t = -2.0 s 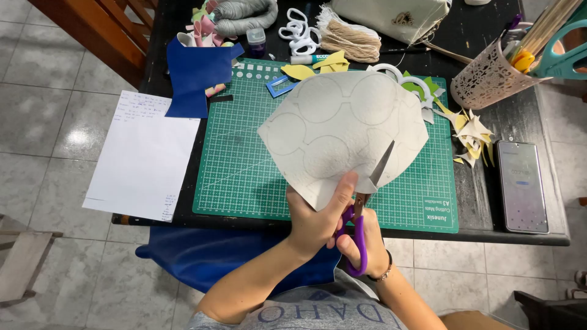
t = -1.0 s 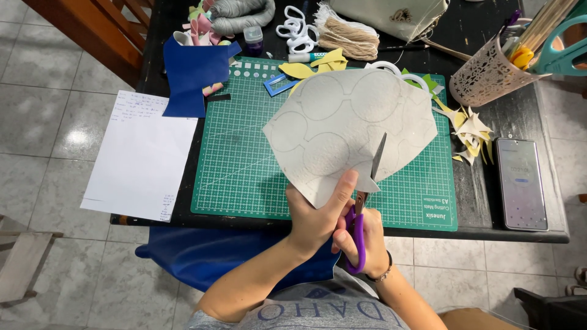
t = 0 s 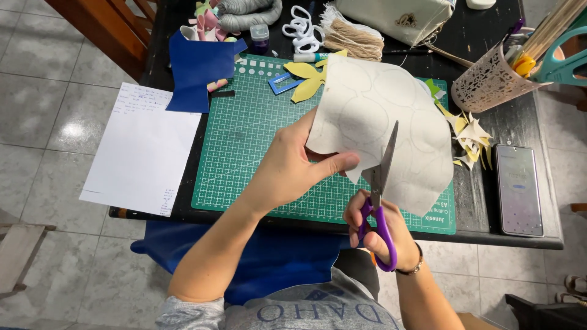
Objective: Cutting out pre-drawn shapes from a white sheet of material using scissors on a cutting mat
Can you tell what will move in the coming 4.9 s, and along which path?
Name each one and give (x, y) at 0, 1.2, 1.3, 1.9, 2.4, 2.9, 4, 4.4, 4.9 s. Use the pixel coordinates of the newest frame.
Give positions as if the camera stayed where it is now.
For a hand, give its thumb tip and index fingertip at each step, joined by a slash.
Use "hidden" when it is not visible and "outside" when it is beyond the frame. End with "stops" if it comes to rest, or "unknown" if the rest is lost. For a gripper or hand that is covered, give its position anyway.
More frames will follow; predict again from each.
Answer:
purple-handled scissors: (376, 195) (378, 199) (380, 193) (349, 199) (360, 197) (365, 199) (370, 201) (371, 200) (365, 199)
white sheet with traced shapes: (385, 128) (388, 138) (392, 137) (367, 150) (373, 160) (382, 158) (391, 161) (389, 156) (393, 160)
left hand: (358, 161)/(349, 128) (364, 160)/(365, 128) (374, 149)/(378, 97) (350, 125)/(346, 137) (357, 143)/(351, 154) (360, 159)/(356, 170) (361, 171)/(361, 179) (361, 160)/(357, 171) (358, 156)/(350, 169)
right hand: (368, 238)/(360, 228) (368, 240)/(364, 231) (369, 232)/(363, 224) (345, 232)/(326, 232) (358, 228)/(341, 232) (353, 231)/(343, 228) (363, 241)/(355, 235) (362, 241)/(357, 236) (359, 240)/(344, 234)

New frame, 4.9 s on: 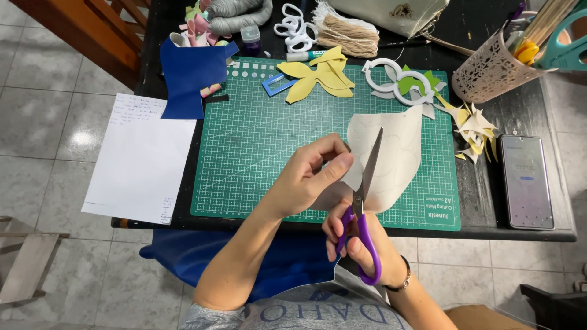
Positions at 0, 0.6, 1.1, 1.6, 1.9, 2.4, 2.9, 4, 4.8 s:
purple-handled scissors: (359, 202) (363, 204) (367, 205) (365, 208) (366, 206) (371, 205) (375, 206) (364, 208) (362, 205)
white sheet with traced shapes: (385, 160) (390, 160) (396, 160) (400, 162) (400, 162) (403, 162) (409, 165) (393, 159) (397, 159)
left hand: (349, 158)/(342, 171) (353, 160)/(347, 173) (356, 163)/(347, 176) (356, 163)/(344, 178) (357, 167)/(350, 180) (358, 169)/(354, 179) stops
right hand: (352, 245)/(340, 236) (358, 247)/(350, 240) (363, 251)/(355, 241) (359, 256)/(349, 240) (359, 251)/(353, 241) (364, 253)/(364, 243) (365, 253)/(375, 244) (347, 241)/(346, 238) (343, 237)/(344, 238)

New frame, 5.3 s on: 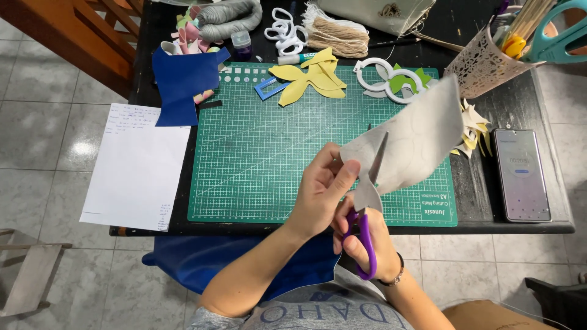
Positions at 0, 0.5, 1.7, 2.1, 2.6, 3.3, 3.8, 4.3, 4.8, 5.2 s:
purple-handled scissors: (361, 205) (362, 209) (366, 206) (371, 202) (377, 200) (382, 202) (366, 176) (387, 144) (401, 148) (356, 195)
white sheet with traced shapes: (405, 145) (398, 142) (404, 147) (408, 152) (411, 162) (408, 169) (317, 161) stops
blue and white bow-shaped cutout: hidden hidden hidden hidden hidden hidden (334, 155) (330, 164) (337, 150) (329, 144)
left hand: (355, 164)/(351, 174) (354, 171)/(352, 178) (356, 166)/(351, 183) (360, 170)/(353, 184) (362, 171)/(348, 188) (360, 169)/(354, 184) (338, 145)/(338, 155) (335, 166)/(334, 166) (353, 162)/(348, 155) (347, 154)/(341, 165)
right hand: (348, 242)/(343, 236) (353, 245)/(345, 230) (354, 239)/(347, 237) (356, 238)/(354, 235) (366, 238)/(366, 235) (363, 239)/(367, 242) (351, 197)/(352, 212) (352, 168)/(352, 167) (365, 164)/(366, 164) (337, 229)/(334, 215)

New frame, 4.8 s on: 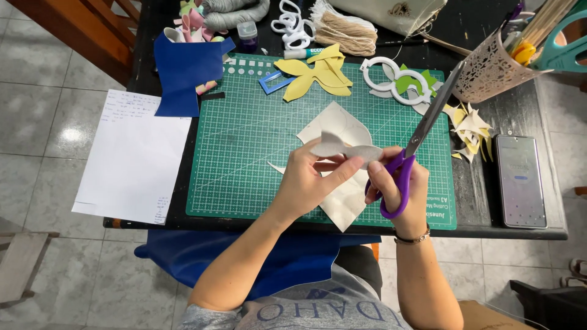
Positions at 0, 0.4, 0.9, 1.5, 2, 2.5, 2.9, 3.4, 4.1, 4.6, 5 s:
purple-handled scissors: (410, 150) (361, 196) (362, 197) (365, 199) (365, 199) (370, 197) (370, 197) (372, 195) (395, 198) (383, 143) (493, 135)
blue and white bow-shaped cutout: (345, 149) (339, 144) (338, 150) (341, 150) (341, 151) (351, 174) (354, 176) (356, 174) (330, 174) (299, 176) (315, 114)
small blue and white scrap: hidden hidden hidden hidden hidden hidden hidden hidden (373, 166) (372, 165) (455, 133)
left hand: (362, 163)/(356, 155) (357, 155)/(349, 165) (360, 160)/(354, 168) (359, 164)/(363, 157) (358, 165)/(363, 160) (371, 168)/(362, 175) (375, 174)/(368, 177) (384, 168)/(373, 175) (345, 173)/(339, 178) (312, 176)/(318, 173) (319, 119)/(332, 106)
right hand: (372, 165)/(373, 165) (342, 230)/(337, 215) (338, 232)/(342, 221) (343, 231)/(355, 232) (344, 231)/(354, 235) (348, 226)/(344, 229) (347, 226)/(346, 225) (347, 221)/(348, 226) (369, 224)/(380, 229) (374, 170)/(385, 169) (464, 141)/(473, 137)

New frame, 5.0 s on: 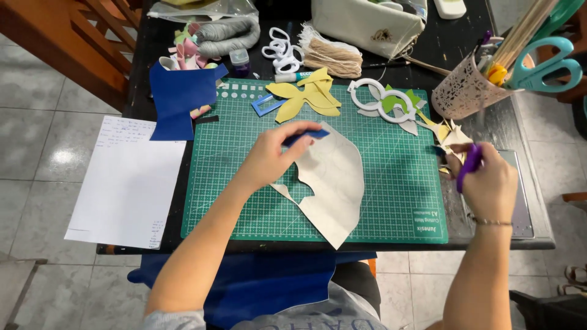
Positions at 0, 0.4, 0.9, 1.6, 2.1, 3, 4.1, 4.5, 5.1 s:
purple-handled scissors: (475, 151) (469, 199) (437, 212) (403, 177) (423, 159) (386, 253) (355, 239) stops
white sheet with traced shapes: (331, 180) (331, 180) (329, 180) (352, 186) (369, 150) (311, 173) (329, 187) stops
blue and white bow-shaped cutout: (305, 137) (302, 105) stops
left hand: (309, 141)/(321, 129) (297, 94)/(306, 68) (327, 159)/(316, 117) (344, 169)/(342, 154) (350, 275)/(373, 229) (336, 187)/(349, 183) (345, 206)/(337, 224) (348, 205)/(340, 226) (347, 206)/(352, 217)
right hand: (449, 157)/(456, 152) (431, 203)/(441, 209) (401, 216)/(408, 219) (366, 198)/(387, 200) (384, 172)/(404, 178) (384, 291)/(374, 288) (346, 276)/(347, 268) (345, 275)/(353, 271) (343, 274)/(354, 273)

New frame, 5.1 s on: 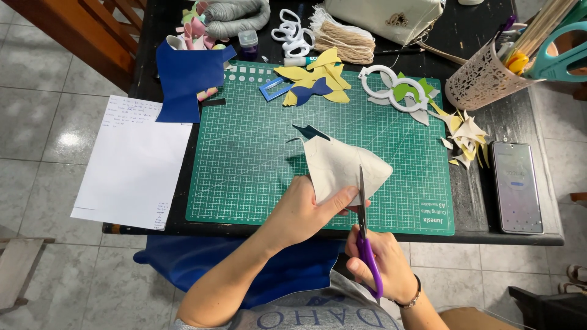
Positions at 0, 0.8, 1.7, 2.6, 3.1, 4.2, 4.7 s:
purple-handled scissors: (362, 226) (375, 221) (373, 225) (368, 234) (371, 219) (377, 218) (378, 220)
white sheet with traced shapes: (343, 168) (357, 163) (347, 164) (346, 166) (350, 170) (362, 163) (362, 171)
left hand: (356, 192)/(360, 204) (358, 186)/(354, 175) (358, 198)/(338, 197) (356, 195)/(343, 187) (349, 195)/(339, 167) (339, 190)/(355, 140) (339, 198)/(362, 150)
right hand: (348, 261)/(358, 261) (363, 256)/(360, 257) (357, 253)/(349, 247) (351, 244)/(349, 250) (351, 246)/(352, 251) (381, 263)/(384, 252) (389, 271)/(390, 255)

